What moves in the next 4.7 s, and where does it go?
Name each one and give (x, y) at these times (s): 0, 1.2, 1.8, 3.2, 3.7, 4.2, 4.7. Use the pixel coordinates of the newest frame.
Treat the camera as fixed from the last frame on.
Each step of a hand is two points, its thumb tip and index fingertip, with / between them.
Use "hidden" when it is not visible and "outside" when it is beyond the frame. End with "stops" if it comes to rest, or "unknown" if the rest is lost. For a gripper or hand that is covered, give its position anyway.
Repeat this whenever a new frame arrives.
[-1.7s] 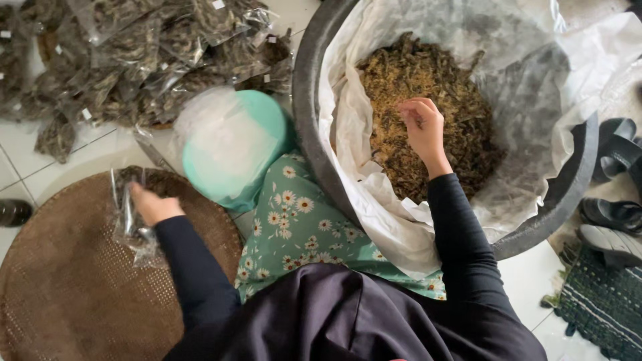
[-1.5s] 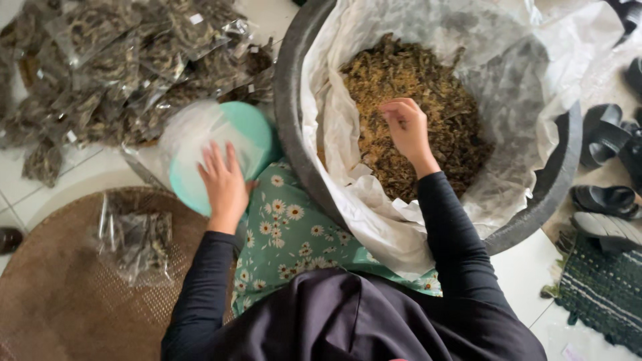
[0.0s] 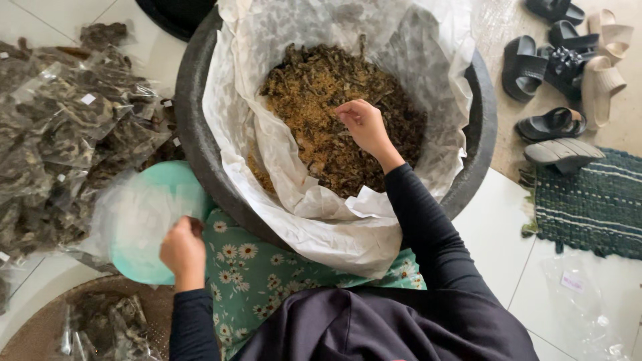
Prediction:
clear plastic bag for dried pieces: (150, 216) (285, 86) (336, 83) (316, 108) (326, 107) (313, 99) (314, 105)
handful of dried brown pieces: hidden hidden hidden hidden (417, 43) (355, 57) (338, 108)
left hand: (192, 225)/(194, 220) (332, 114)/(314, 118) (338, 121)/(348, 99) (259, 102)/(286, 114) (259, 105)/(297, 106) (263, 106)/(300, 94) (253, 116)/(292, 112)
right hand: (342, 114)/(338, 110) (311, 137)/(306, 119) (329, 124)/(323, 82) (386, 194)/(387, 168) (387, 82)/(405, 53) (347, 67)/(334, 51) (376, 106)/(381, 88)

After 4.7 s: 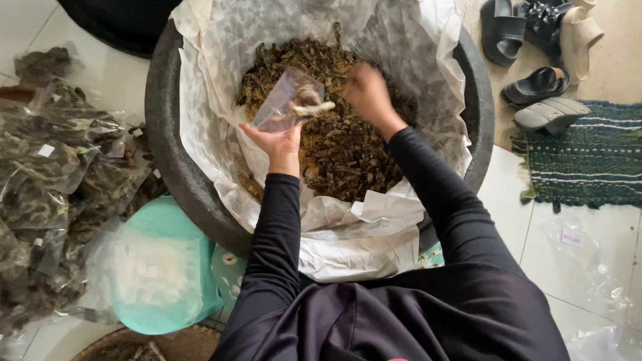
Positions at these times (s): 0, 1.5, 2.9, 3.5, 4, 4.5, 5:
clear plastic bag for dried pieces: (288, 101) (291, 96) (282, 93) (296, 96) (301, 93) (313, 92) (308, 88)
handful of dried brown pieces: hidden (400, 74) (285, 92) hidden hidden hidden hidden
handful of dried brown pieces: hidden hidden hidden hidden (393, 91) (356, 43) (385, 20)
left hand: (238, 121)/(270, 110) (238, 125)/(269, 101) (230, 119)/(271, 82) (242, 118)/(277, 92) (246, 119)/(278, 102) (256, 115)/(292, 92) (253, 118)/(284, 90)
right hand: (340, 95)/(342, 78) (392, 84)/(393, 76) (327, 109)/(323, 102) (402, 193)/(374, 179) (390, 104)/(392, 84) (349, 55)/(361, 25) (394, 21)/(401, 15)

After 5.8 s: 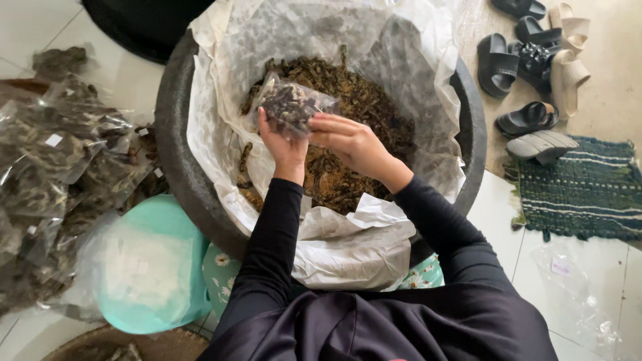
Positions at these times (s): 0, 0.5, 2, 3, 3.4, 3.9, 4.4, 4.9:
clear plastic bag for dried pieces: (292, 105) (292, 116) outside stops
clear plastic bag with white label: hidden hidden hidden (242, 49) (272, 47) (282, 43) (351, 33) (182, 53)
left hand: (258, 109)/(276, 93) (258, 108)/(284, 97) (89, 274)/(67, 275) (231, 60)/(232, 52) (294, 66)/(280, 70) (309, 70)/(292, 50) (347, 97)/(361, 58) (161, 43)/(180, 23)
right hand: (326, 138)/(317, 131) (321, 140)/(322, 136) (277, 116)/(265, 115) (305, 95)/(296, 80) (311, 91)/(298, 71) (326, 86)/(319, 59) (356, 65)/(368, 23) (255, 125)/(230, 102)

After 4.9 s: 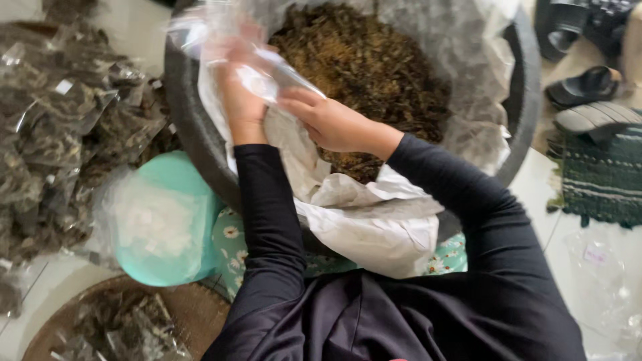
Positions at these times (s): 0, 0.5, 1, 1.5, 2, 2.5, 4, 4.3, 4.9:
clear plastic bag with white label: (241, 55) (215, 89) (253, 80) (257, 79) (291, 64) (284, 68) (315, 78) (322, 75) (321, 68)
long dried brown piece: hidden hidden hidden hidden (336, 36) (318, 73) (349, 84) (358, 77) hidden
handful of dried brown pieces: hidden hidden hidden hidden hidden hidden (439, 60) outside (361, 31)
left hand: (222, 45)/(237, 23) (150, 106)/(153, 56) (177, 86)/(203, 39) (187, 82)/(212, 44) (232, 78)/(255, 79) (217, 85)/(256, 71) (253, 81)/(295, 80) (260, 87)/(302, 84) (267, 85)/(307, 70)
right hand: (302, 123)/(281, 102) (249, 125)/(241, 114) (237, 137)/(234, 122) (250, 150)/(254, 137) (356, 45)/(352, 38) (354, 153)/(342, 145) (425, 71)/(439, 40) (392, 7)/outside (347, 51)/(352, 2)

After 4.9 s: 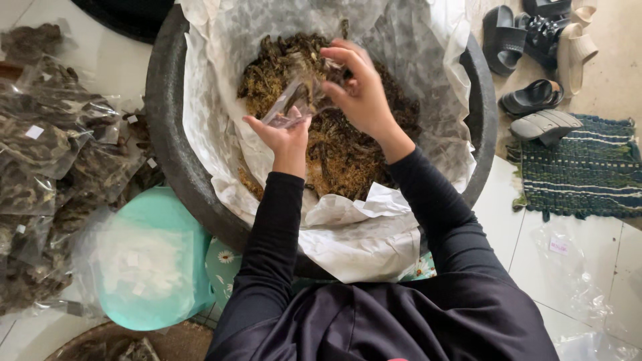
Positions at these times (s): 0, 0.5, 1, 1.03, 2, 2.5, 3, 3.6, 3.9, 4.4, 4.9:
handful of dried brown pieces: (331, 73) (323, 82) (320, 87) (319, 86) hidden hidden hidden hidden hidden hidden hidden
handful of dried brown pieces: hidden hidden hidden hidden hidden hidden hidden (393, 76) (341, 76) (310, 97) hidden
left hand: (244, 118)/(281, 101) (242, 114)/(286, 93) (241, 116)/(286, 93) (241, 117)/(286, 93) (238, 89)/(253, 69) (242, 96)/(255, 84) (246, 100)/(258, 91) (263, 107)/(276, 96) (267, 106)/(279, 95) (268, 104)/(283, 87) (270, 88)/(290, 78)
right hand: (319, 90)/(321, 50) (317, 92)/(311, 76) (323, 110)/(324, 91) (324, 112)/(323, 91) (332, 117)/(332, 113) (358, 104)/(343, 99) (372, 170)/(389, 134) (373, 90)/(385, 72) (326, 79)/(342, 61) (335, 94)/(330, 78) (328, 98)/(306, 86)

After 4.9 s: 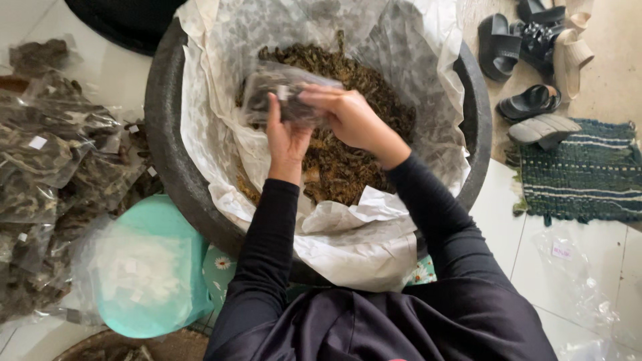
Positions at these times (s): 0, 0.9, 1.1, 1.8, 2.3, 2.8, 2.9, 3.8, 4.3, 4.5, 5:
clear plastic bag with white label: (289, 95) (283, 92) (287, 105) outside outside outside stops
left hand: (267, 96)/(288, 85) (266, 95)/(277, 82) (270, 105)/(288, 93) outside outside/(90, 345) (253, 108)/(246, 99) (288, 83)/(284, 75) (247, 82)/(243, 78) (268, 91)/(263, 83) (271, 91)/(265, 84) (285, 100)/(267, 94)
right hand: (326, 104)/(303, 92) (364, 106)/(358, 95) (318, 117)/(307, 101) (264, 122)/(257, 122) (311, 90)/(307, 87) (315, 100)/(325, 92) (312, 95)/(320, 91) (299, 115)/(298, 100) (305, 126)/(297, 116) (301, 137)/(304, 128) (294, 119)/(291, 107)

